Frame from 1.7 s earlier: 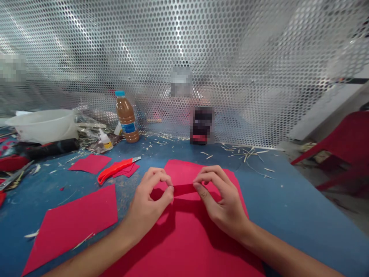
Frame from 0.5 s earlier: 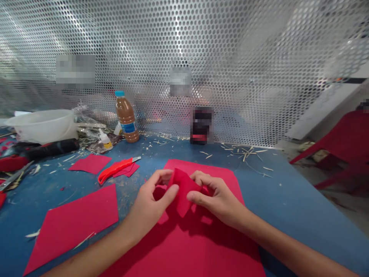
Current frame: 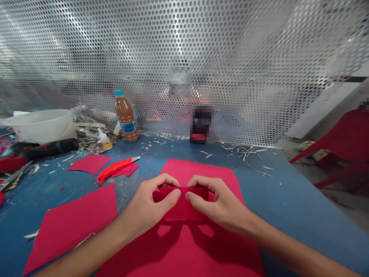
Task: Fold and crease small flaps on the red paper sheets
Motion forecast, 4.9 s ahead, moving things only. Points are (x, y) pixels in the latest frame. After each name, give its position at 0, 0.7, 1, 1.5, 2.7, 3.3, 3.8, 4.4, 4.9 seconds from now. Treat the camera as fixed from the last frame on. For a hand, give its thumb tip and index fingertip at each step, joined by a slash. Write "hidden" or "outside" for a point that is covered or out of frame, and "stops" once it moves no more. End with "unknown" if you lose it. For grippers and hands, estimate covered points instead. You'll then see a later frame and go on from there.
small red paper piece: (182, 204) (184, 204) (184, 203) (182, 199) (175, 191) stops
left hand: (179, 190)/(179, 192) (179, 201)/(179, 207) (180, 196)/(180, 203) (177, 189)/(178, 185) (169, 205)/(173, 196) (171, 220)/(175, 196) (168, 215)/(174, 195) stops
right hand: (187, 194)/(191, 203) (189, 202)/(187, 208) (186, 197)/(186, 203) (184, 188)/(184, 193) (185, 212)/(177, 200) (185, 213)/(176, 193) (185, 215)/(176, 196) (185, 220)/(177, 193) (185, 221)/(178, 194)

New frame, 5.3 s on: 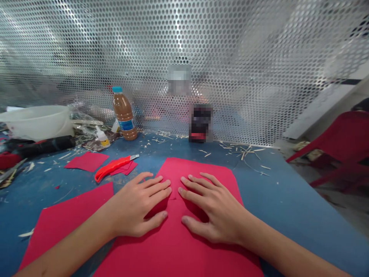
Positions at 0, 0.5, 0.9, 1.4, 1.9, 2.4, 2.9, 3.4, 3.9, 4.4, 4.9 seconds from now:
small red paper piece: (175, 191) (178, 192) (192, 200) (193, 201) (193, 203) (192, 205) (177, 203) (181, 205) (184, 213) (189, 217) (190, 223)
small red paper rectangle: hidden hidden (164, 198) (162, 195) (122, 152) (98, 153) (89, 157) stops
left hand: (166, 211)/(175, 193) (164, 204)/(176, 201) (165, 204)/(173, 198) (166, 198)/(170, 182) (125, 155)/(125, 143) (109, 147)/(108, 142) (168, 206)/(174, 202) (168, 197)/(164, 206) (173, 201)/(169, 209) (172, 206)/(170, 213) (174, 207)/(173, 214)
right hand: (185, 220)/(177, 193) (185, 218)/(179, 193) (186, 211)/(182, 196) (186, 211)/(182, 192) (186, 211)/(183, 193) (185, 210)/(184, 198) (182, 215)/(175, 213) (183, 191)/(177, 193) (180, 205)/(180, 202) (184, 208)/(182, 212) (180, 208)/(181, 214)

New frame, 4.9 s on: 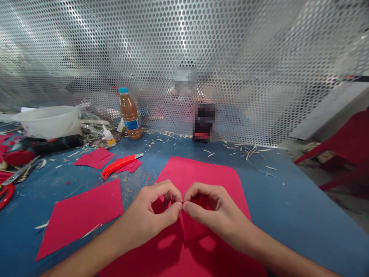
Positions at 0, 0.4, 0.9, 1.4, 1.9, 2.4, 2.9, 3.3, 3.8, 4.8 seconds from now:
small red paper piece: (194, 220) (194, 220) (193, 221) (194, 222) (192, 219) (192, 216) (193, 210) (195, 205) (186, 199) (185, 195)
left hand: (178, 204)/(177, 210) (180, 200)/(180, 203) (180, 199)/(176, 206) (180, 198)/(178, 204) (178, 202)/(176, 210) (181, 195)/(177, 208) (169, 180)/(168, 189) (110, 152)/(107, 157) (168, 186)/(162, 188) (177, 189)/(169, 195)
right hand: (184, 205)/(185, 211) (184, 201)/(187, 206) (183, 204)/(185, 208) (182, 201)/(185, 206) (183, 203)/(185, 207) (180, 206)/(185, 205) (187, 195)/(190, 199) (189, 195)/(190, 194) (190, 188)/(189, 191) (204, 181)/(189, 190)

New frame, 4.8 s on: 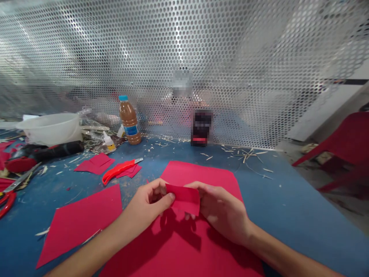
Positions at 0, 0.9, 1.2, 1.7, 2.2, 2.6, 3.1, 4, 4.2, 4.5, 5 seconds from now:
small red paper piece: (184, 199) (150, 169) (172, 183) (179, 201) (187, 199) (185, 199) (185, 199) (186, 199) (185, 200) (185, 199) (188, 194)
left hand: (176, 192)/(169, 199) (147, 173)/(143, 182) (168, 185)/(161, 193) (184, 202)/(172, 210) (188, 209)/(178, 218) (181, 203)/(175, 212) (180, 203)/(175, 210) (179, 196)/(179, 207) (179, 197)/(177, 208) (180, 200)/(176, 208) (183, 204)/(179, 214)
right hand: (202, 184)/(187, 193) (217, 166)/(199, 171) (204, 174)/(193, 178) (186, 204)/(185, 201) (185, 198)/(194, 204) (184, 196)/(193, 207) (183, 195)/(194, 207) (184, 196)/(193, 206) (182, 199)/(192, 209) (183, 198)/(194, 209) (186, 192)/(194, 204)

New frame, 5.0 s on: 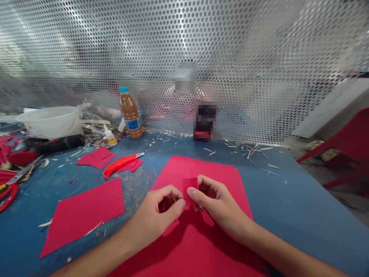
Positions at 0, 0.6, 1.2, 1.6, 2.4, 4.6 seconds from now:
small red paper piece: (190, 189) (190, 190) (187, 194) (186, 197) (176, 193) (170, 199)
left hand: (185, 199)/(181, 209) (181, 196)/(181, 208) (182, 194)/(176, 205) (179, 194)/(175, 205) (166, 189)/(161, 197) unknown
right hand: (188, 187)/(196, 199) (188, 187)/(195, 200) (185, 194)/(198, 204) (188, 191)/(199, 203) (186, 213)/(175, 198) (188, 224)/(171, 213)

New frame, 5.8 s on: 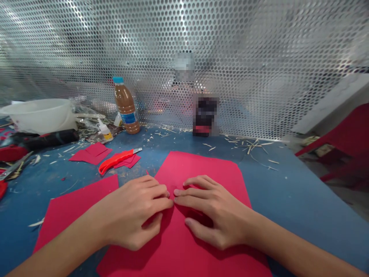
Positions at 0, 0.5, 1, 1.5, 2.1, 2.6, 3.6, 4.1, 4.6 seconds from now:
small red paper piece: (172, 195) (173, 196) (176, 195) (176, 198) (187, 199) (187, 201) (187, 197) (184, 200) (189, 207)
left hand: (161, 215)/(169, 216) (161, 219)/(163, 224) (159, 215)/(174, 210) (160, 224)/(164, 225) (182, 234)/(197, 223) (186, 237)/(190, 233) (181, 225)/(198, 225) (174, 207)/(185, 208) (167, 200)/(175, 196)
right hand: (190, 220)/(172, 203) (186, 208)/(174, 198) (186, 203)/(175, 190) (187, 202)/(175, 190) (192, 199)/(183, 196) (191, 197)/(186, 198) (195, 186)/(186, 189) (189, 205)/(186, 201) (185, 222)/(186, 209)

